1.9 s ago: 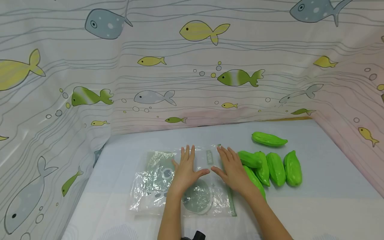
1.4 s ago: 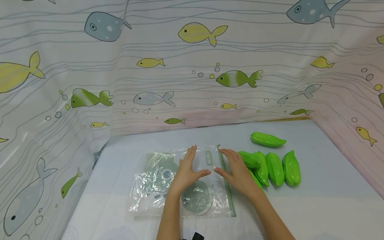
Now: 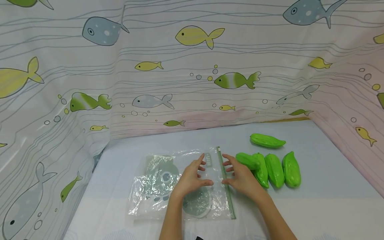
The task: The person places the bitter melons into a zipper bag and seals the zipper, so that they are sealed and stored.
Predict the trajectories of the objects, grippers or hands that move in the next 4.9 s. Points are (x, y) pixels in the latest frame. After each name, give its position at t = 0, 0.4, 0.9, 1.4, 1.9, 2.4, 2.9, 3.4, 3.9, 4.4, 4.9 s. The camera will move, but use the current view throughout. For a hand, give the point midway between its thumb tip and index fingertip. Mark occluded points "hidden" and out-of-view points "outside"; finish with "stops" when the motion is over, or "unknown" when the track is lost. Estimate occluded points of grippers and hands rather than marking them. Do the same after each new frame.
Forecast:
left hand: (206, 168) (208, 170) (210, 173) (213, 174) (216, 175) (218, 175) (216, 176) (213, 175) (215, 173) (214, 175) (214, 177)
right hand: (219, 169) (219, 171) (217, 172) (218, 171) (220, 171) (221, 174) (220, 176) (215, 181) (220, 184) (220, 184) (219, 181)

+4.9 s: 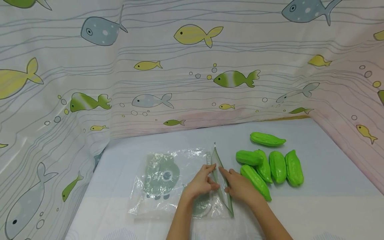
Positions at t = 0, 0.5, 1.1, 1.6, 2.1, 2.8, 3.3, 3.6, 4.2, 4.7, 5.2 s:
right hand: (219, 180) (219, 179) (219, 179) (221, 173) (230, 170) (245, 174) (248, 177) (251, 180) (251, 185) (250, 192) (248, 187)

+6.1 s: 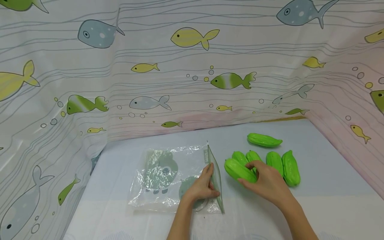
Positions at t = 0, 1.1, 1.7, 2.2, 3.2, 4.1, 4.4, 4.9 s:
green bitter melon: (241, 173) (235, 167) (229, 169) (224, 171) (217, 175) (224, 179) (224, 179) (219, 181)
left hand: (213, 179) (213, 179) (213, 178) (215, 180) (217, 182) (212, 172) stops
right hand: (240, 176) (234, 171) (227, 174) (223, 176) (217, 177) (223, 172) (221, 173) (219, 179)

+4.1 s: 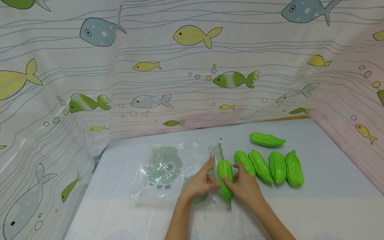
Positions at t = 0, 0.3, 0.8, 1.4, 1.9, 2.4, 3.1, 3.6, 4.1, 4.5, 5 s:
green bitter melon: (226, 179) (226, 179) (221, 181) (215, 183) stops
right hand: (225, 172) (223, 173) (221, 179) (219, 184) (219, 186) (231, 169) (239, 163) (241, 163) (241, 163) (242, 163) (242, 167)

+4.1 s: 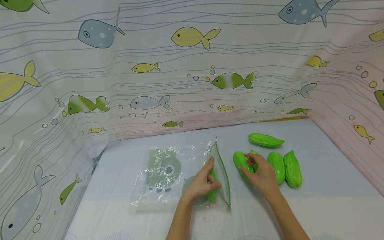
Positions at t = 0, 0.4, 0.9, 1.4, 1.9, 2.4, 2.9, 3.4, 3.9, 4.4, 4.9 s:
green bitter melon: (243, 166) (243, 166) (245, 165) (243, 165) (241, 164) (239, 160) (235, 160) (231, 163) (228, 166) (225, 169) (224, 173)
right hand: (240, 164) (241, 164) (240, 167) (242, 169) (241, 167) (238, 161) (236, 160) (231, 162) (227, 163) (224, 165) (222, 167)

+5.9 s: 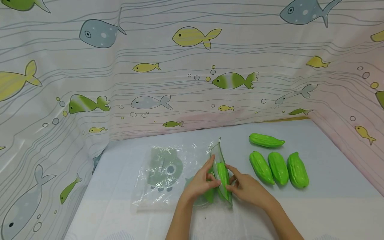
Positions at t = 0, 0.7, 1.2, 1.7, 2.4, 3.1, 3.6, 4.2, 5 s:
right hand: (221, 177) (220, 183) (220, 183) (234, 174) (241, 173) (241, 172) (246, 170) (252, 167) (256, 166)

